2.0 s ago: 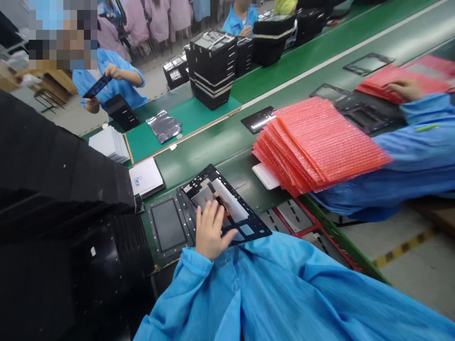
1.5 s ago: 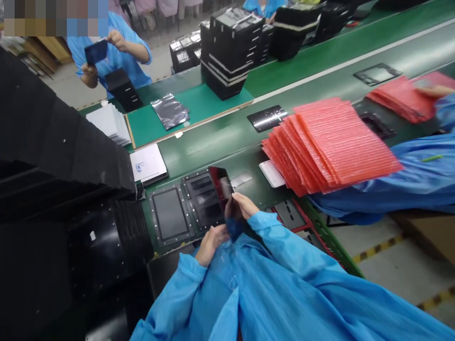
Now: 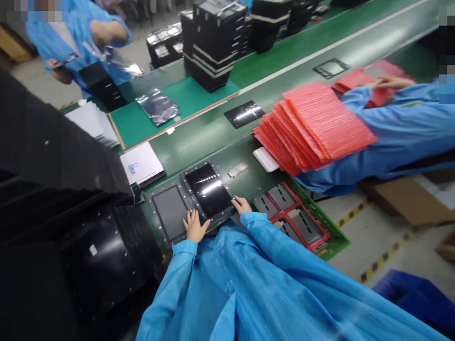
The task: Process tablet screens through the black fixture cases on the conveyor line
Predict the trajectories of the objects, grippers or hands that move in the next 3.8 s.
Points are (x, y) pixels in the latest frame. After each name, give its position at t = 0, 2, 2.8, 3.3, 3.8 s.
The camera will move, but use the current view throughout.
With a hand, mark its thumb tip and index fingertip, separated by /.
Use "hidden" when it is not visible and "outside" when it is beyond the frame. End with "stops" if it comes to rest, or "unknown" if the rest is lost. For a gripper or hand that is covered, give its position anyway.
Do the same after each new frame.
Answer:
black tablet screen: (210, 190) (215, 185) (217, 182) (217, 182) hidden
black hinged fixture case: (191, 201) (191, 201) (192, 203) (206, 190) (214, 189)
left hand: (206, 221)/(198, 211) (222, 217)/(227, 210) (172, 209)/(162, 210) (216, 218)/(207, 206) (214, 223)/(198, 212)
right hand: (230, 199)/(229, 195) (203, 174)/(196, 172) (228, 216)/(218, 209) (208, 194)/(207, 196) unknown

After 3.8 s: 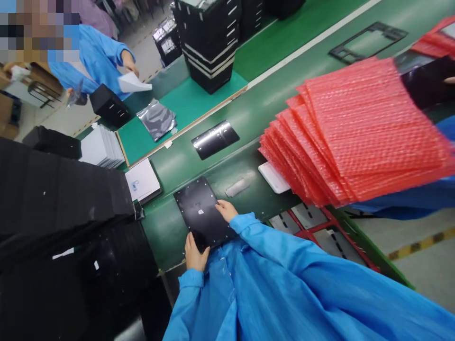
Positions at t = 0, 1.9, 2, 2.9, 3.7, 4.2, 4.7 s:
black hinged fixture case: (203, 214) (188, 225) (188, 225) hidden hidden hidden hidden
black hinged fixture case: (98, 265) (143, 248) (165, 238) (200, 212) (196, 213) (192, 217) (192, 218)
flat metal pry tool: (240, 185) (240, 185) (240, 185) (237, 189) (222, 207) (232, 194) (232, 194)

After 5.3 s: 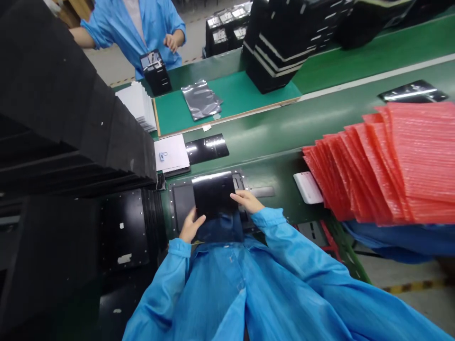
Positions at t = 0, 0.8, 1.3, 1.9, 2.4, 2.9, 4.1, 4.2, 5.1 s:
black tablet screen: (216, 205) outside outside outside stops
black tablet screen: (206, 149) hidden hidden (232, 203) (229, 201) (227, 198) (234, 202) (235, 204) (233, 199)
left hand: (203, 215)/(196, 208) outside outside (178, 260)/(179, 254) (201, 247)/(199, 235) (221, 226)/(208, 211) (234, 232)/(239, 223) (235, 235)/(241, 230) (185, 208)/(176, 203)

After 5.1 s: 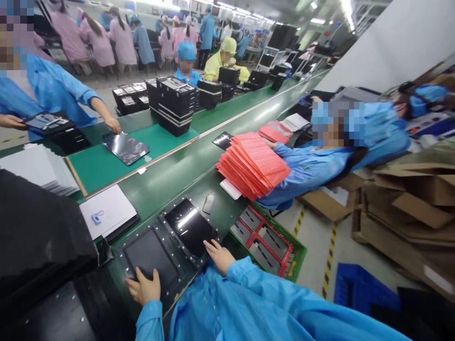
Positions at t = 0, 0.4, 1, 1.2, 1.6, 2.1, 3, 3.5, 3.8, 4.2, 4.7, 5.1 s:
black hinged fixture case: (171, 246) (180, 243) (194, 230) (193, 230) (193, 234) (193, 232) (188, 220) hidden hidden hidden hidden hidden
black hinged fixture case: (50, 320) (50, 320) (50, 320) (50, 320) (50, 320) outside (176, 261) (185, 233) (185, 230) (185, 230) (187, 231) (188, 234)
flat metal pry tool: (208, 204) (208, 204) (208, 204) (208, 204) (208, 204) (208, 204) (208, 204) (208, 204) (210, 205) (207, 204) (203, 221) (203, 218)
left hand: (149, 267)/(134, 268) (160, 276)/(160, 264) (211, 269)/(198, 260) (207, 275)/(186, 267) (196, 275)/(189, 269) (116, 315)/(99, 309) (157, 283)/(149, 280) (177, 237)/(167, 235) (205, 230)/(193, 223) (205, 230)/(191, 223) (212, 230)/(191, 224) (213, 231)/(192, 224)
right hand: (213, 256)/(201, 247) (194, 256)/(192, 251) (206, 223)/(215, 231) (205, 222)/(214, 226) (180, 204)/(181, 202) (177, 216)/(175, 210) (192, 246)/(189, 246) (210, 208)/(206, 202) (212, 222)/(206, 216) (211, 208)/(209, 199) (209, 216)/(204, 215) (210, 213)/(204, 212)

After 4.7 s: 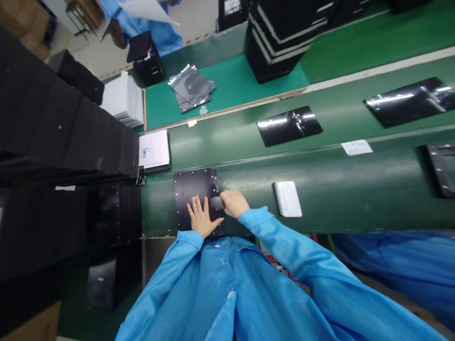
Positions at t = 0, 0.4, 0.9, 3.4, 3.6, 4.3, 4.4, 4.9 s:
black tablet screen: hidden hidden hidden (144, 221) (111, 266) outside outside outside
black hinged fixture case: (197, 201) (197, 203) (198, 203) (178, 202) stops
left hand: (221, 217)/(204, 197) (221, 219)/(205, 198) (223, 219)/(205, 198) (141, 233)/(144, 218) (110, 280)/(115, 263) outside outside outside
right hand: (226, 204)/(222, 198) (230, 201)/(226, 196) (232, 201)/(227, 195) (234, 148)/(226, 150) unknown

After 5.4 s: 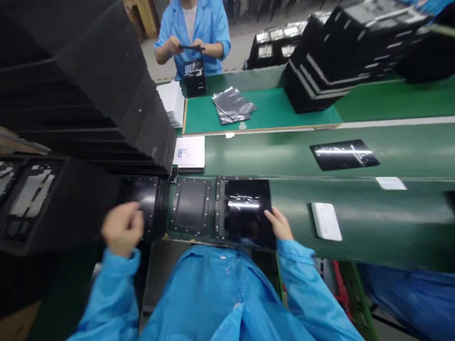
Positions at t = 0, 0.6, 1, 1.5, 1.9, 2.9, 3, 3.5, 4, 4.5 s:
black tablet screen: (250, 212) (239, 206) (235, 208) (224, 222) (226, 205) (240, 205) (240, 205) (240, 205) hidden hidden
black hinged fixture case: (215, 208) (215, 208) (215, 208) (215, 208) (215, 208) (212, 204) (213, 204) (228, 208) (241, 207) (239, 210)
left hand: (164, 220)/(162, 217) (214, 242)/(210, 225) (223, 229)/(214, 213) (219, 178)/(217, 175) (234, 233)/(245, 227) (189, 207)/(183, 200) (192, 206)/(184, 200) (218, 222)/(218, 218) (239, 247)/(239, 238) (190, 217)/(190, 208)
right hand: (264, 208)/(262, 206) (252, 217)/(256, 206) (255, 234)/(255, 226) (250, 181)/(249, 176) (250, 177)/(254, 169) (241, 236)/(236, 221) (241, 242)/(236, 226) (236, 213)/(227, 209) (262, 205)/(252, 205) (257, 220)/(259, 208)

